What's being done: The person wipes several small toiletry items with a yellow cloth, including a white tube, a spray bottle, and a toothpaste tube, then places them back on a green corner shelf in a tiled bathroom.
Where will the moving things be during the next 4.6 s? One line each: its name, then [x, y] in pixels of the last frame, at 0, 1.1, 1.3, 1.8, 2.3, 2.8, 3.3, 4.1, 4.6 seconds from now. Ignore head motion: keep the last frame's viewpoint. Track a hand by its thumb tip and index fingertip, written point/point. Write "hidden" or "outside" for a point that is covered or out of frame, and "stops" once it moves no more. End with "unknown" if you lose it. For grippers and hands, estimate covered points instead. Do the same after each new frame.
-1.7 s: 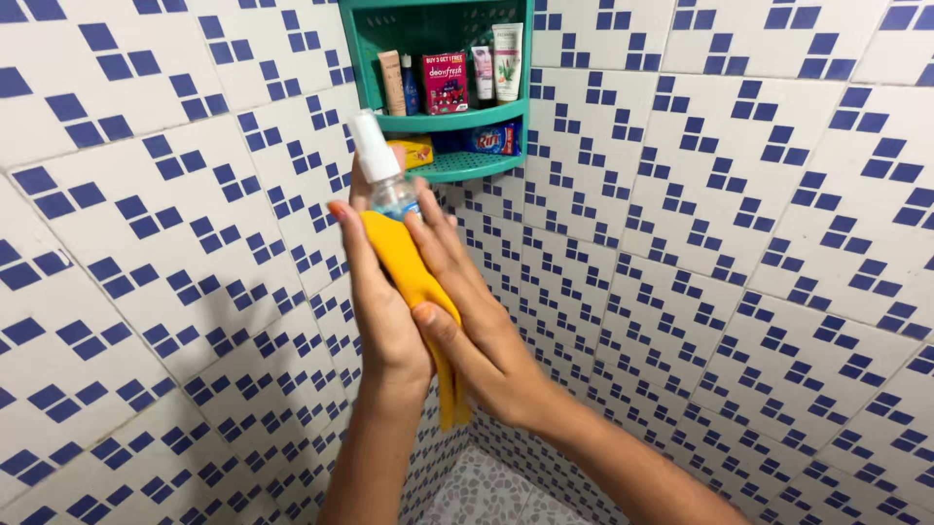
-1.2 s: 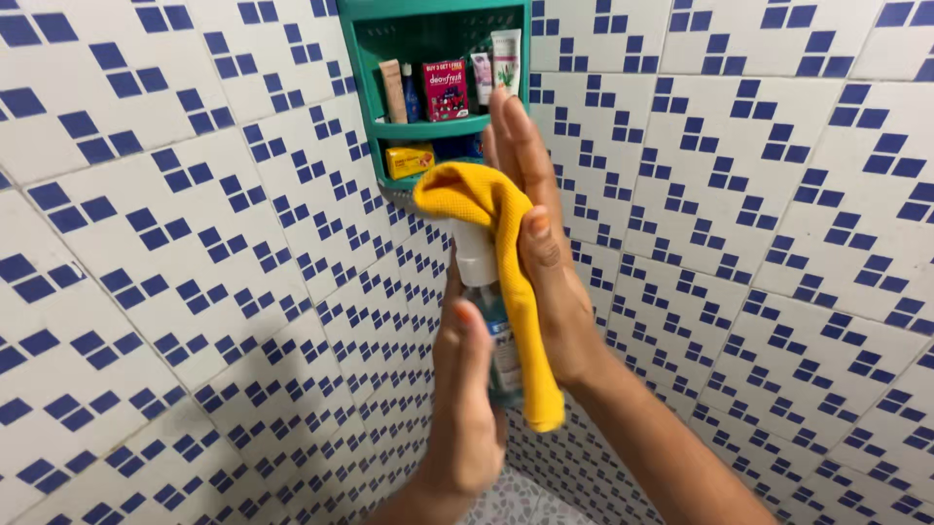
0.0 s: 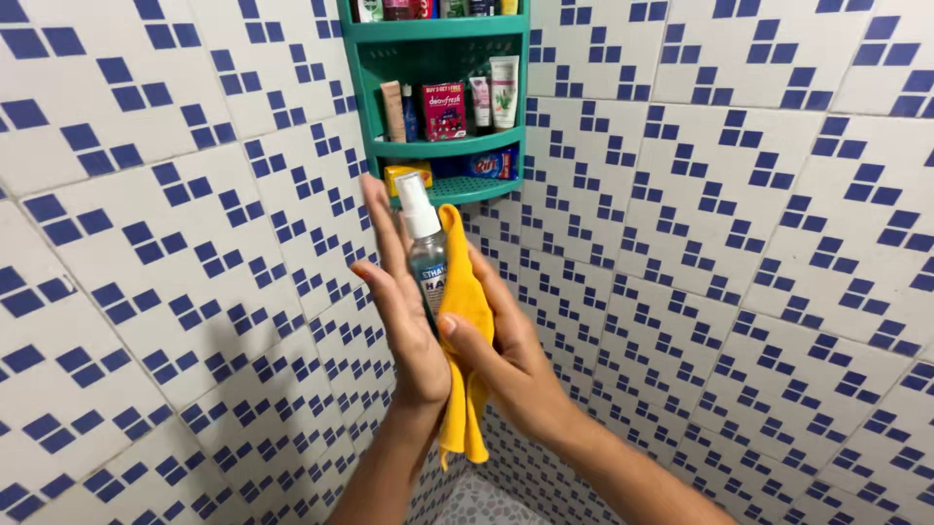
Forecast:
small blue spray bottle with white cap: [429, 262] [516, 357] [510, 361] [502, 360] [513, 379] [542, 326] [548, 335] [490, 289] [477, 264]
yellow cloth: [463, 328] [555, 314] [548, 320] [548, 328] [563, 336] [586, 294] [595, 293] [514, 297] [511, 332]
left hand: [352, 277]/[369, 188] [486, 342]/[521, 360] [475, 343]/[518, 373] [464, 337]/[495, 358] [452, 336]/[525, 389] [509, 351]/[537, 365] [544, 383]/[547, 341] [468, 318]/[483, 279] [419, 316]/[448, 245]
right hand: [450, 318]/[461, 243] [531, 260]/[526, 266] [522, 262]/[513, 265] [511, 281]/[511, 269] [546, 288]/[529, 271] [595, 230]/[548, 215] [598, 243]/[560, 225] [535, 256]/[496, 212] [515, 276]/[488, 238]

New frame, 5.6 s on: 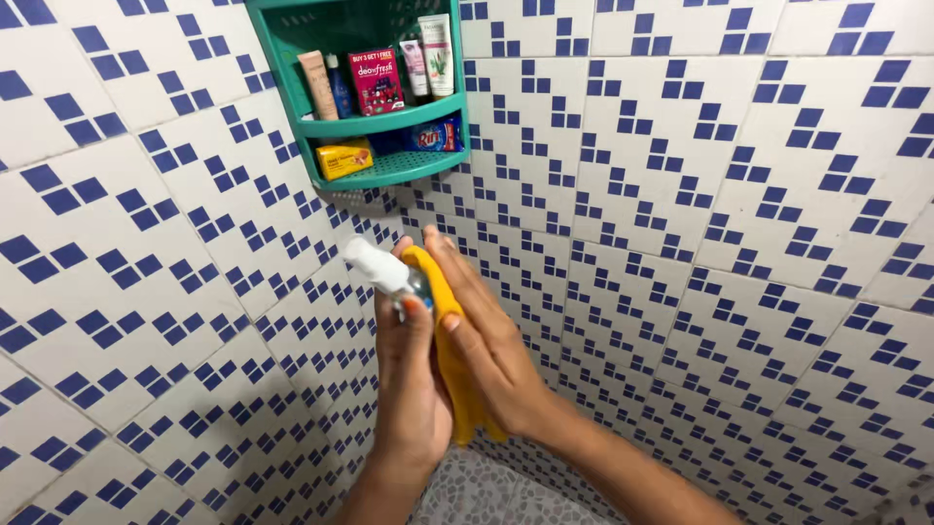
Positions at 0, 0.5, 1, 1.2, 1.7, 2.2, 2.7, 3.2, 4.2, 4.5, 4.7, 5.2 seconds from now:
small blue spray bottle with white cap: [414, 296] [457, 325] [446, 321] [475, 349] [403, 331] [450, 413] [482, 418] [474, 388] [503, 412] [487, 371] [500, 402] [453, 403]
yellow cloth: [452, 347] [489, 373] [459, 420] [497, 363] [444, 429] [465, 390] [543, 392] [515, 388] [543, 393] [511, 369] [540, 385] [468, 394]
left hand: [407, 307]/[407, 261] [436, 336]/[431, 285] [441, 336]/[411, 273] [464, 360]/[446, 308] [380, 340]/[397, 318] [432, 349]/[457, 341] [465, 382]/[507, 353] [510, 412]/[462, 333] [540, 441]/[521, 355] [511, 383]/[448, 311] [531, 430]/[478, 314] [370, 367]/[445, 324]
right hand: [448, 315]/[434, 242] [484, 277]/[460, 208] [460, 336]/[429, 284] [523, 278]/[498, 213] [428, 358]/[411, 288] [443, 330]/[417, 287] [525, 353]/[516, 346] [480, 316]/[476, 314] [511, 343]/[511, 345] [494, 289]/[487, 283] [508, 293]/[497, 296] [436, 353]/[415, 293]

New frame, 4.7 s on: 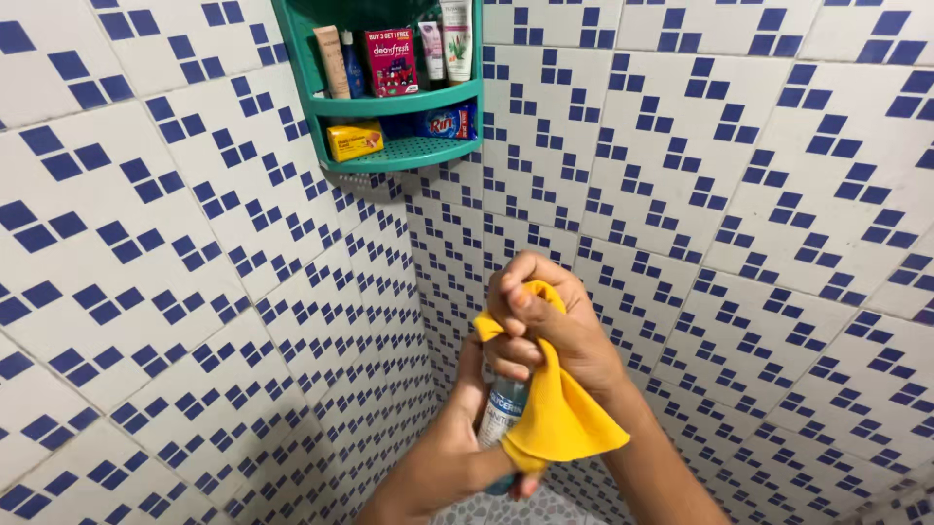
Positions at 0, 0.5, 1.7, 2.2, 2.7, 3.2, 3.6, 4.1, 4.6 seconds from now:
small blue spray bottle with white cap: [505, 401] [456, 401] [420, 338] [491, 398] [418, 377] [563, 451] [553, 443] outside outside
yellow cloth: [550, 386] [476, 393] [440, 419] [516, 403] [460, 417] [604, 506] [587, 518] outside outside
left hand: [536, 430]/[485, 311] [373, 362]/[449, 320] [278, 430]/[369, 310] [448, 436]/[453, 323] [379, 378]/[370, 301] [580, 451]/[559, 381] [575, 445]/[569, 415] outside outside
right hand: [520, 291]/[507, 294] [443, 351]/[422, 289] [413, 431]/[386, 352] [491, 333]/[461, 274] [445, 419]/[432, 342] [587, 349]/[546, 301] [598, 493]/[585, 403] outside outside

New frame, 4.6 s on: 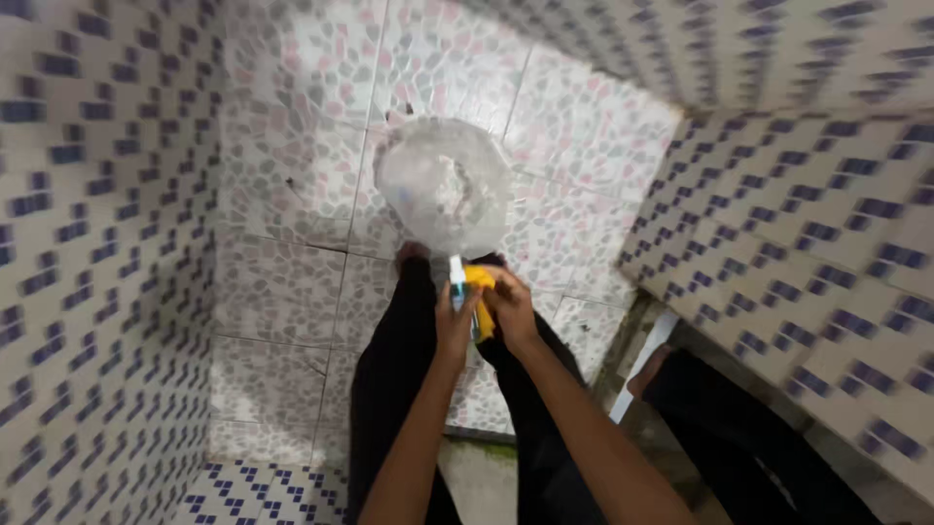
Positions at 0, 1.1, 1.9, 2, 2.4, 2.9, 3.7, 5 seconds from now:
small blue spray bottle with white cap: [460, 293] [457, 236] hidden hidden hidden hidden hidden hidden
yellow cloth: [482, 296] [446, 336] stops
left hand: [477, 291]/[471, 280] [480, 239]/[460, 221] unknown
right hand: [483, 289]/[478, 270] [464, 217]/[460, 204] unknown

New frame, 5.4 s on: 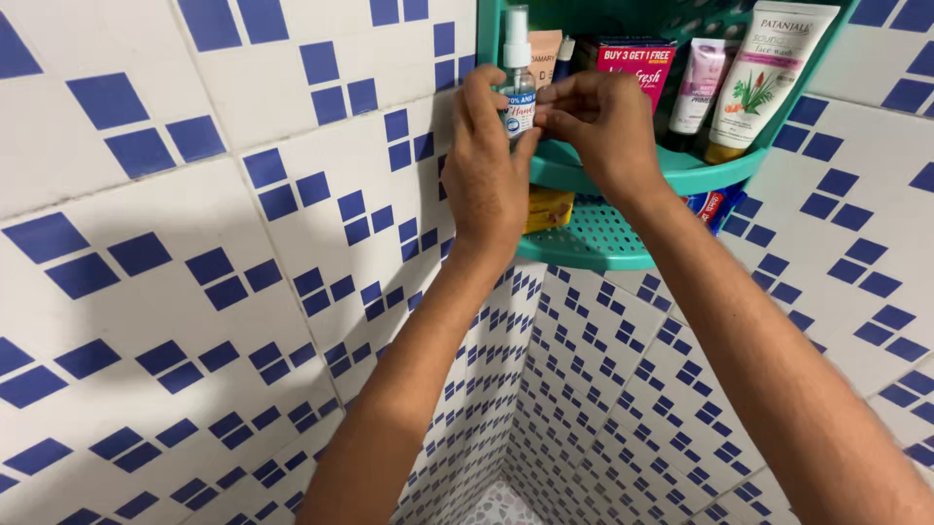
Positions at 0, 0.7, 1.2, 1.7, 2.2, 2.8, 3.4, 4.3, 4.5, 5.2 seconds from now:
left hand: [536, 126]/[502, 77] [510, 141]/[512, 117] [515, 162]/[525, 132] [515, 171]/[530, 137] [673, 339]/[668, 333] outside outside outside outside outside
right hand: [544, 114]/[543, 97] [539, 125]/[535, 109] [544, 133]/[546, 119] [564, 119]/[565, 113] [689, 337]/[680, 332] outside outside outside outside outside

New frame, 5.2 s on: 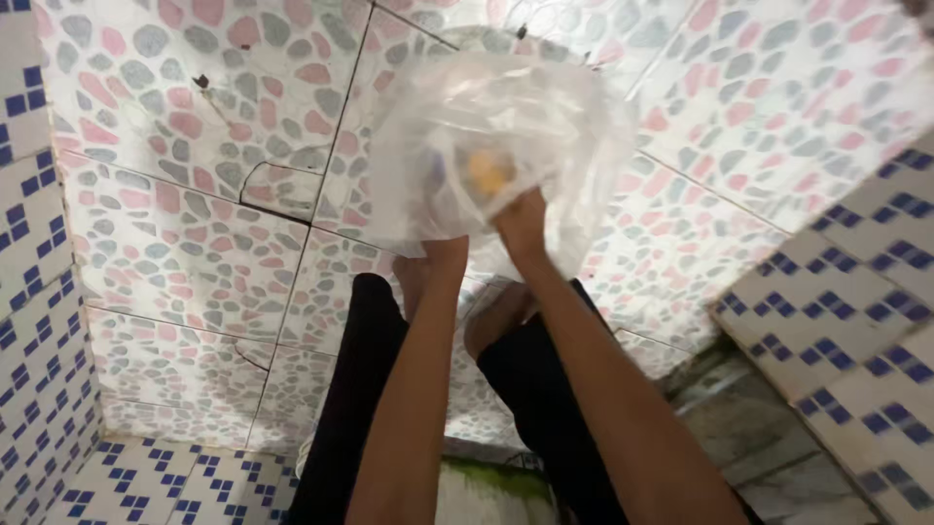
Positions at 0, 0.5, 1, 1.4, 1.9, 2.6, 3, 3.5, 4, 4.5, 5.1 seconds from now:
yellow cloth: [489, 171] [477, 175] outside hidden hidden hidden hidden hidden hidden hidden hidden
small red toothpaste tube: hidden [440, 188] [437, 87] hidden hidden hidden hidden hidden hidden hidden hidden
translucent plastic bag: [499, 157] [419, 91] [419, 91] [419, 91] [419, 91] [419, 91] [419, 91] [419, 91] [419, 91] hidden hidden
left hand: [449, 192]/[438, 177] [454, 213]/[445, 184] [442, 133]/[434, 83] unknown
right hand: [493, 196]/[510, 165] [481, 213]/[472, 187] [521, 133]/[493, 50] unknown

